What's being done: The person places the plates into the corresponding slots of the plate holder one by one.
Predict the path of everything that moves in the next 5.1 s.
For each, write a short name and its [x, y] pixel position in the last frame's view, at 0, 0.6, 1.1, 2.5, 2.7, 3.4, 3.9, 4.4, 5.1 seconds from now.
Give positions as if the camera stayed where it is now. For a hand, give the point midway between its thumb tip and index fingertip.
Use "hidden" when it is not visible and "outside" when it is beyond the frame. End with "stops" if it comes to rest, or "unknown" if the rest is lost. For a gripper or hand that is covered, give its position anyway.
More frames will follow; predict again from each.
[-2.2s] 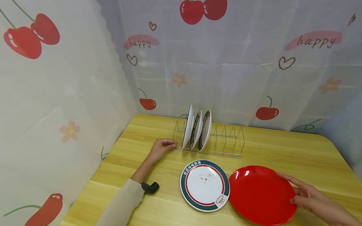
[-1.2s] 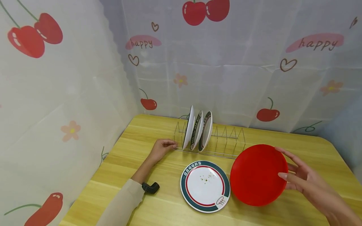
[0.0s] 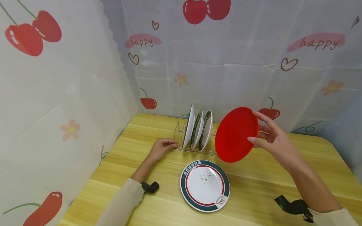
red plate: [236, 134] [223, 126] [219, 124] [216, 130] stops
white plate with green rim and red ring: [205, 186] [205, 186] [205, 186] [205, 186] [205, 186] [206, 187] [217, 187] [224, 180] [240, 163]
right hand: [253, 125] [234, 119] [226, 116] [226, 156] [224, 164] [222, 173] [228, 171] [237, 162] [257, 147]

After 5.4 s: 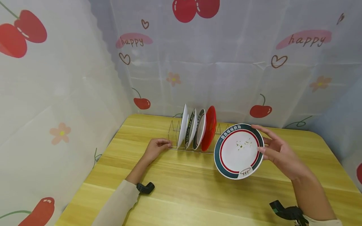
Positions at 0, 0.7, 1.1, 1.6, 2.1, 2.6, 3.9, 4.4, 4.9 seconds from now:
white plate with green rim and red ring: [239, 151] [237, 135] [229, 129] [220, 128] [219, 129] [219, 130] [219, 130] [219, 130] [226, 127]
left hand: [173, 144] [173, 144] [173, 144] [173, 144] [173, 144] [173, 144] [172, 143] [172, 143] [177, 151]
right hand: [257, 137] [254, 123] [241, 117] [226, 119] [223, 122] [224, 123] [241, 126] [237, 138] [241, 132]

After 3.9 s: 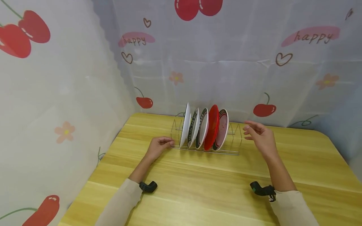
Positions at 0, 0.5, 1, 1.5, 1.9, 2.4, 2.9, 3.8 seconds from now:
red plate: [212, 127] [212, 127] [219, 125] [219, 126] [219, 126] [226, 120] [225, 117] [224, 114]
white plate with green rim and red ring: [221, 129] [221, 129] [229, 126] [229, 126] [229, 126] [234, 117] [231, 112] [231, 111]
metal wire plate rack: [207, 139] [206, 139] [208, 141] [208, 141] [208, 142] [211, 145] [210, 150] [206, 157]
left hand: [175, 142] [174, 142] [179, 150] [169, 128] [173, 129] [179, 143] [182, 149] [190, 119]
right hand: [245, 125] [240, 137] [244, 131] [242, 125] [233, 131] [237, 126] [243, 123] [237, 132]

